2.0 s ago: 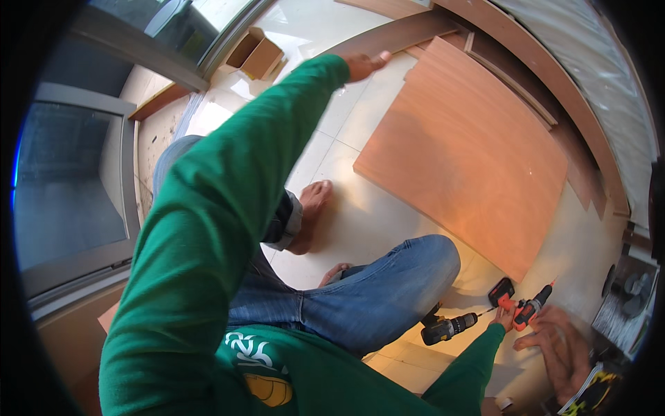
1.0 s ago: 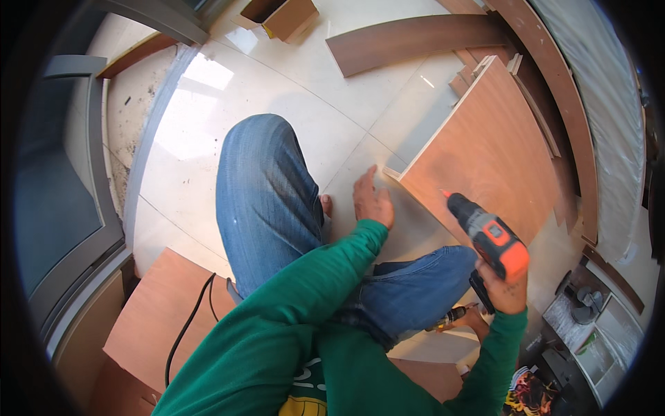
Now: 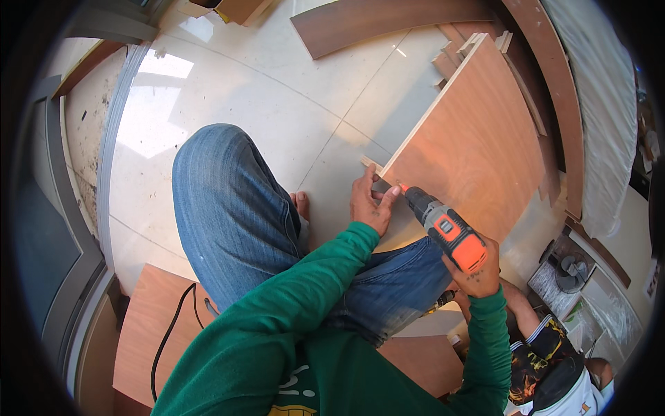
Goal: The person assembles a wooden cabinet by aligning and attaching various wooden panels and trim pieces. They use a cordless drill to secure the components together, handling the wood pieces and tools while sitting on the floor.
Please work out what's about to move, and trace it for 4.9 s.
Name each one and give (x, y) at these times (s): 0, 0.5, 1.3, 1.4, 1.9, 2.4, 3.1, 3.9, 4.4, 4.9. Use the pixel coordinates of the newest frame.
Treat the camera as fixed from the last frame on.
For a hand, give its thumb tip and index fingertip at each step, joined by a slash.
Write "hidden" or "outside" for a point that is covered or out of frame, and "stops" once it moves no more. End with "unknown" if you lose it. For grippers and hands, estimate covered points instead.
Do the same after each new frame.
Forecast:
orange and black cordless drill: (450, 231) (452, 229) (448, 230) (446, 230) (445, 234) (451, 227) (454, 221) (457, 219) (459, 223) (454, 225)
left hand: (398, 189)/(371, 166) (395, 186)/(370, 166) (393, 187)/(366, 169) (393, 187)/(366, 170) (394, 186)/(366, 170) (373, 175)/(360, 161) (399, 126)/(396, 142) (422, 151)/(417, 148) stops
right hand: (448, 257)/(455, 236) (450, 257)/(456, 235) (449, 256)/(453, 236) (447, 258)/(453, 235) (448, 258)/(453, 230) (447, 253)/(451, 234) (455, 250)/(455, 231) (462, 247)/(458, 222) (461, 252)/(458, 225) (456, 254)/(455, 227)

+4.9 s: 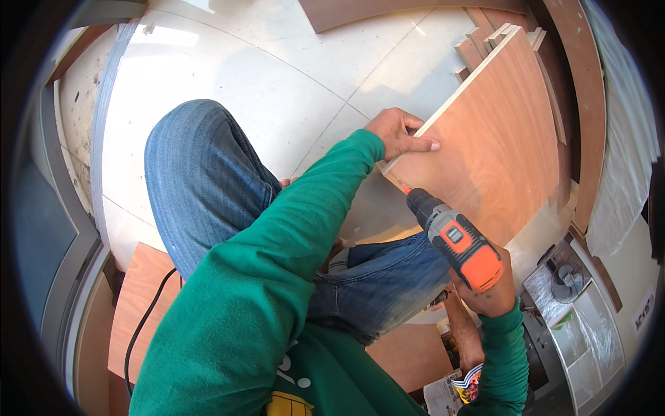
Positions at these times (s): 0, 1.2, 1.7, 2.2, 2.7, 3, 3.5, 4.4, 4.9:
orange and black cordless drill: (458, 240) (450, 236) (447, 234) (442, 233) (436, 229) (434, 229) (429, 226) (442, 233) (447, 237)
right hand: (455, 272)/(458, 242) (445, 263)/(454, 233) (446, 260)/(454, 235) (447, 259)/(456, 241) (445, 258)/(455, 239) (446, 257)/(456, 240) (445, 252)/(455, 236) (443, 258)/(454, 238) (449, 266)/(459, 239)

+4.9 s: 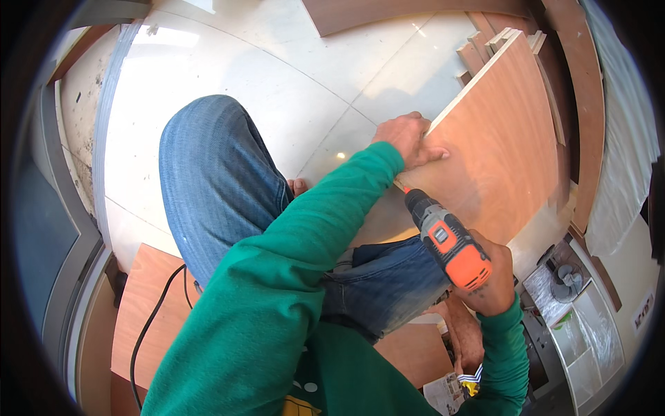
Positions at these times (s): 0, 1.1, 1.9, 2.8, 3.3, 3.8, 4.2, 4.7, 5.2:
orange and black cordless drill: (449, 239) (553, 215) (548, 209) stops
grey and yellow cordless drill: hidden hidden hidden (422, 292) (427, 292) (480, 341) (514, 318) (516, 306) (500, 294)
small dark screw: hidden hidden hidden hidden hidden hidden (483, 227) (477, 215) (453, 217)
left hand: (447, 156)/(422, 137) (449, 164)/(425, 133) outside unknown
right hand: (450, 265)/(459, 240) (555, 197)/(557, 199) (523, 238)/(530, 243) (389, 285)/(390, 284) (415, 293)/(420, 289) (478, 338)/(477, 329) (505, 346)/(510, 334) (506, 335)/(512, 322) (491, 328)/(510, 311)

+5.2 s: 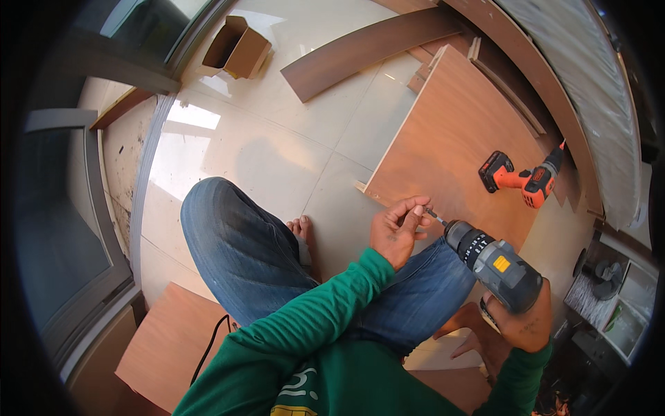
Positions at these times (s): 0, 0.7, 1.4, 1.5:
grey and yellow cordless drill: (497, 270) (457, 253) stops
small dark screw: (424, 209) (392, 210) stops
left hand: (421, 206)/(426, 202) (386, 207)/(394, 207) stops
right hand: (489, 298)/(506, 275) (452, 276)/(451, 243) (450, 270)/(448, 234) (451, 270)/(448, 234)

